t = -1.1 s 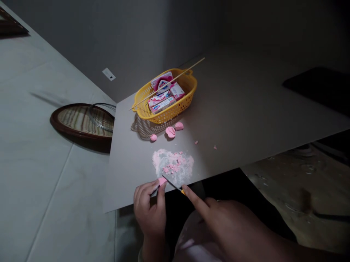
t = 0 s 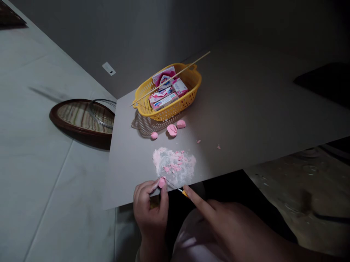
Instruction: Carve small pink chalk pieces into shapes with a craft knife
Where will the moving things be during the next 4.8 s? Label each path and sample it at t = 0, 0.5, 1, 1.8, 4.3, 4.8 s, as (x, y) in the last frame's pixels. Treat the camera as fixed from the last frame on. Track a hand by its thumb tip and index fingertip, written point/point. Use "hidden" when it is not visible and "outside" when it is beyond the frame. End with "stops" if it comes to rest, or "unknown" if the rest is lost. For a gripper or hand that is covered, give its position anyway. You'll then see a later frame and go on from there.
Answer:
yellow-handled craft knife: hidden (181, 189) (188, 186) (186, 187) (185, 194) (188, 188)
left hand: (163, 185)/(161, 185) (163, 183)/(162, 182) (160, 179)/(161, 177) (160, 182)/(154, 177) (162, 184)/(160, 183) (162, 184)/(159, 181)

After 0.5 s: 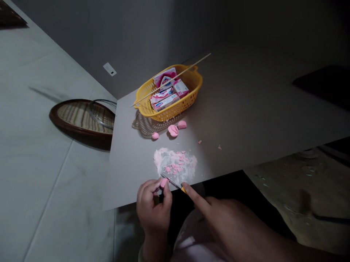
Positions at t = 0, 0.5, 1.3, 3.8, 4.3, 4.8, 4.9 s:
yellow-handled craft knife: (182, 189) (189, 186) (187, 187) (186, 195) (189, 189) (188, 192) (188, 193)
left hand: (164, 184)/(163, 183) (161, 179)/(162, 177) (161, 182)/(155, 177) (163, 184)/(162, 183) stops
right hand: (217, 224)/(182, 188) (220, 220)/(188, 185) (218, 225)/(186, 187) (219, 234)/(188, 202) (221, 222)/(192, 195) unknown

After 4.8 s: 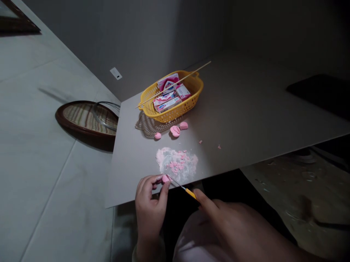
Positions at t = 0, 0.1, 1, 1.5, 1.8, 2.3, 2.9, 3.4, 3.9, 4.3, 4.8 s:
yellow-handled craft knife: (189, 190) (189, 191) (186, 190) (190, 192) (189, 191) (188, 192) (193, 185) (191, 187) (188, 191) (187, 189) (191, 184)
left hand: (166, 181)/(163, 180) (166, 181)/(163, 180) (165, 181)/(163, 179) (166, 182)/(160, 182) (166, 182)/(161, 184) (166, 182)/(161, 187) (166, 182)/(160, 176) (167, 180)/(164, 177) (166, 180)/(163, 180) (165, 180)/(163, 179) (167, 178)/(165, 173)

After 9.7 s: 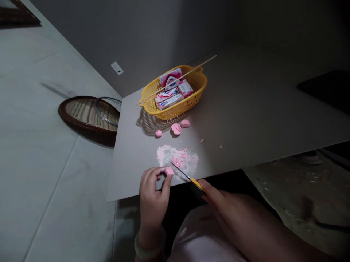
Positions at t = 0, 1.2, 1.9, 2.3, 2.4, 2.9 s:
yellow-handled craft knife: hidden (194, 182) (190, 184) (188, 186) stops

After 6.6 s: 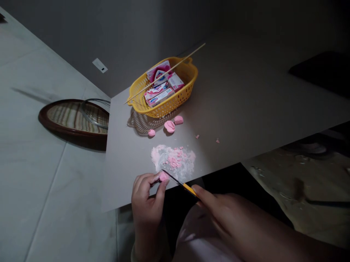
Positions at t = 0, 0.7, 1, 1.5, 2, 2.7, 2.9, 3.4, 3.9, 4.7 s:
small pink chalk piece: (164, 177) (164, 176) (163, 177) (162, 176) (160, 180) (147, 183) (155, 176) (160, 176) stops
yellow-handled craft knife: (186, 187) (185, 185) (188, 180) (192, 181) (190, 184) (191, 181) (191, 181) (188, 183) (185, 188) hidden
left hand: (163, 178)/(162, 178) (163, 179)/(162, 179) (164, 180)/(162, 176) (163, 178)/(160, 173) (158, 180)/(155, 174) (146, 182)/(147, 175) (154, 179)/(151, 172) (159, 181)/(158, 175) (161, 180)/(160, 178) (162, 178)/(160, 175)
right hand: (209, 210)/(192, 204) (211, 209)/(189, 199) (210, 201)/(191, 190) (210, 202)/(196, 195) (217, 211)/(194, 194) (211, 200)/(191, 189) (210, 202)/(191, 191) (211, 206)/(192, 194) (217, 218)/(189, 197) unknown

